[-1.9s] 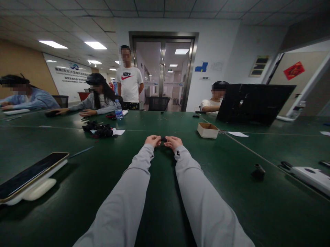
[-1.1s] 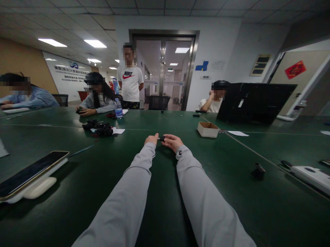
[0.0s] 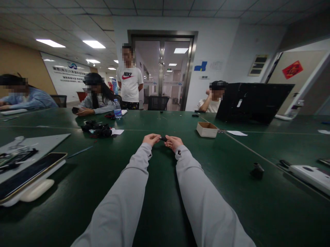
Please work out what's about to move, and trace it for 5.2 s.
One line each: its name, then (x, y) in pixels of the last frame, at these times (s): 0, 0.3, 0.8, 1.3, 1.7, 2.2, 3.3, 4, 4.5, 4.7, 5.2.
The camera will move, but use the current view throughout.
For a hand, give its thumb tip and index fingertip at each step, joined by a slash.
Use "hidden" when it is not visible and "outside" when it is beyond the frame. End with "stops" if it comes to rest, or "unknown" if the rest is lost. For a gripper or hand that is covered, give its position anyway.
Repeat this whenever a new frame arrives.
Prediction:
left hand: (161, 136)/(160, 136) (160, 136)/(158, 140) (157, 135)/(157, 143) (157, 132)/(158, 137) (159, 135)/(160, 137) (159, 133)/(158, 139) (160, 134)/(159, 137) stops

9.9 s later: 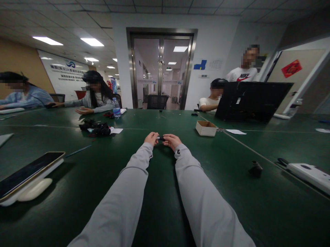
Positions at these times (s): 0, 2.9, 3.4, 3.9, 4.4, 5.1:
small black mount with silver screw: (161, 139) hidden hidden hidden (35, 203) (35, 203)
small black mount with silver screw: (256, 169) (208, 151) (166, 138) (166, 139) (166, 140) (163, 138)
right hand: (163, 138)/(164, 136) (204, 155)/(205, 152) (163, 144)/(164, 141) (163, 145)/(164, 141) (163, 144)/(163, 141) (164, 142)/(163, 138)

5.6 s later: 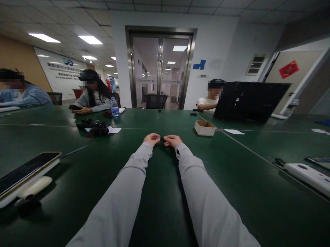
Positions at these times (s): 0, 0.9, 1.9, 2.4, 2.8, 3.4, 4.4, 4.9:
left hand: (160, 140)/(159, 137) (161, 136)/(158, 138) (161, 136)/(159, 139) (162, 138)/(160, 137) (162, 135)/(159, 138) (159, 134)/(159, 139) stops

